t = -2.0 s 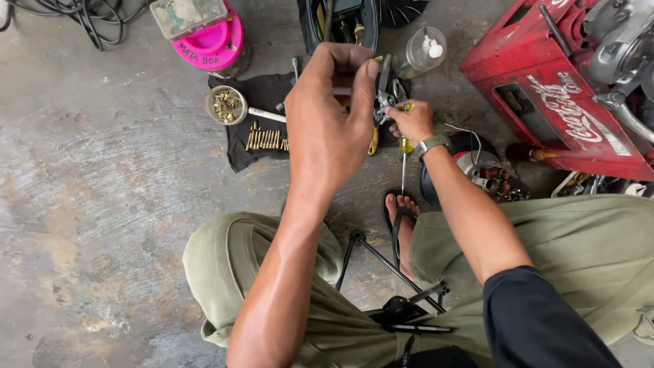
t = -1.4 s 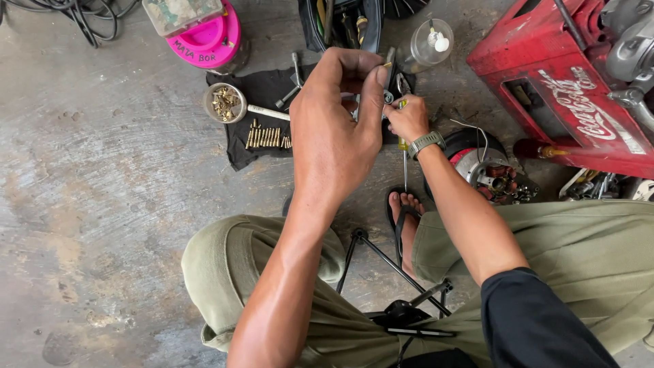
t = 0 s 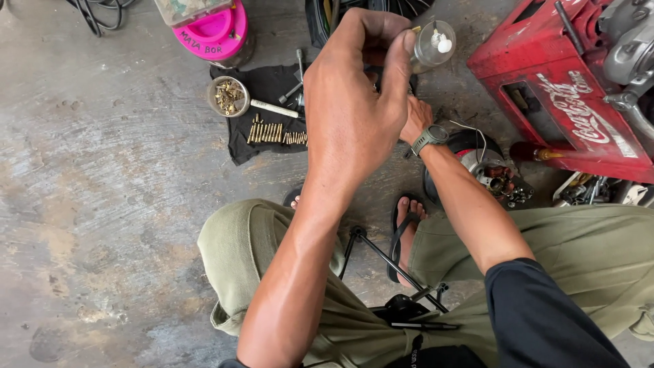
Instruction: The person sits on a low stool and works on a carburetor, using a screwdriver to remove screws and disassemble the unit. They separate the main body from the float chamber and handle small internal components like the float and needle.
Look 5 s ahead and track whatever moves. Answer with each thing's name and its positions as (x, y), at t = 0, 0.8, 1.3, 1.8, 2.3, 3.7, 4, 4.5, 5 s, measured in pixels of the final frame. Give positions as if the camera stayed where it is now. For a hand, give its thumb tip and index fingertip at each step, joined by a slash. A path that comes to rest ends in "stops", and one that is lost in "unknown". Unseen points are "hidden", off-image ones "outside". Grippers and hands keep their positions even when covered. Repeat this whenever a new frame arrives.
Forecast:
yellow and black screwdriver: hidden hidden hidden hidden (433, 131) (577, 157) outside outside outside
small brass carburetor jet: (416, 30) (410, 32) (404, 37) (398, 39) (411, 81) (549, 96) outside outside outside
small silver carburetor float chamber part: hidden hidden hidden hidden hidden (358, 74) (574, 147) outside outside
left hand: (406, 39)/(405, 40) (400, 39)/(398, 41) (394, 47)/(394, 43) (389, 49)/(388, 42) (406, 83)/(407, 73) (362, 86)/(357, 65) (557, 166)/(598, 114) outside outside
right hand: (396, 116)/(402, 121) (392, 116)/(399, 116) (389, 109)/(400, 113) (387, 107)/(397, 110) (439, 73)/(407, 74) (552, 102)/(550, 94) outside outside outside

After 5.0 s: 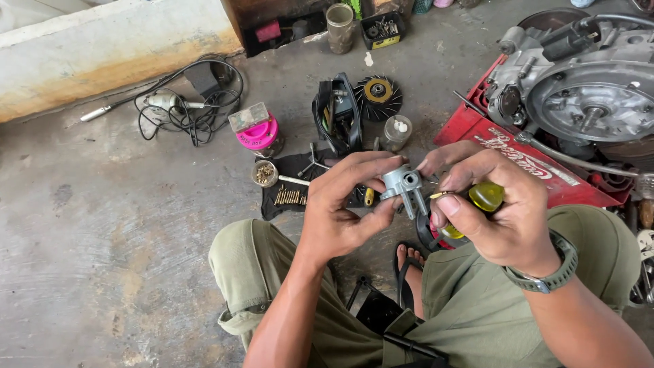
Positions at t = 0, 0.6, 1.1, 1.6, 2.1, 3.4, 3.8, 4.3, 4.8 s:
yellow and black screwdriver: (472, 210) (480, 219) (497, 217) (478, 201) (472, 201) (466, 183) (460, 160) (482, 88) (537, 99)
small brass carburetor jet: (436, 195) (440, 202) (444, 199) (423, 179) (421, 174) (418, 163) (411, 149) hidden hidden
small silver carburetor float chamber part: (405, 187) (420, 197) (415, 178) (406, 173) (402, 172) (403, 165) (396, 152) (398, 114) (400, 118)
left hand: (401, 195)/(399, 166) (406, 205)/(406, 168) (409, 199)/(398, 165) (411, 196)/(389, 170) (410, 196)/(387, 171) (412, 191)/(385, 166) (406, 173)/(384, 155) (399, 122)/(386, 118) (402, 124)/(390, 124)
right hand: (446, 199)/(452, 189) (451, 207)/(459, 195) (457, 205)/(464, 192) (436, 180)/(440, 173) (438, 172)/(438, 168) (425, 164)/(432, 157) (417, 147)/(424, 143) (457, 91)/(457, 84) (497, 98)/(500, 89)

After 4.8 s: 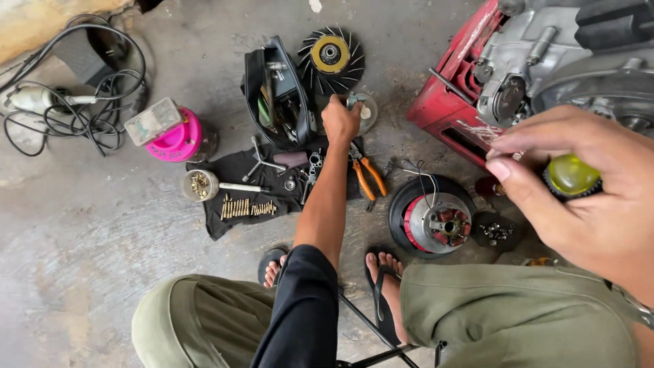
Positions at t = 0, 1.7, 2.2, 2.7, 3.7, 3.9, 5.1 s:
yellow and black screwdriver: (569, 179) (531, 197) (536, 155) (408, 205) (455, 243) (434, 323) outside
grey metal carburetor main body: (314, 167) (314, 167) hidden hidden (279, 160) (278, 220) (292, 229)
left hand: (360, 102)/(346, 101) (303, 87)/(304, 95) (423, 269)/(427, 250) (353, 213)/(350, 183) (292, 183)/(261, 155) (297, 272)/(259, 204) (310, 279)/(257, 215)
right hand: (493, 159)/(499, 144) (541, 129)/(503, 138) (653, 145)/(609, 107) (395, 208)/(400, 192) (469, 230)/(446, 195) (479, 329)/(473, 256) outside/(355, 362)

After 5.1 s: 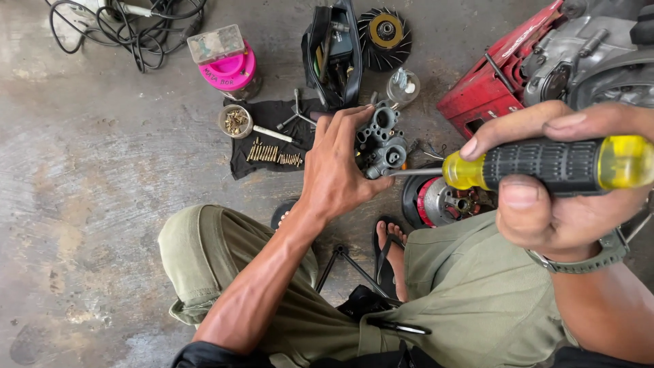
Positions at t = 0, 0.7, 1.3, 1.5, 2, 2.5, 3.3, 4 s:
yellow and black screwdriver: (511, 168) (477, 140) (475, 102) (474, 90) (459, 100) (453, 100) (445, 144) (451, 137)
grey metal carburetor main body: (379, 141) (384, 147) (413, 174) (421, 177) (424, 179) (422, 184) (408, 189) (420, 188)
left hand: (394, 182)/(370, 110) (392, 183)/(377, 120) (416, 195)/(406, 156) (421, 198)/(419, 164) (427, 200)/(426, 155) (424, 206)/(429, 162) (415, 209)/(419, 166) (420, 206)/(426, 168)
right hand: (514, 182)/(560, 135) (452, 163)/(469, 102) (442, 138)/(463, 66) (441, 127)/(470, 35) (431, 140)/(452, 72) (438, 137)/(452, 76) (422, 178)/(420, 152) (433, 174)/(434, 135)

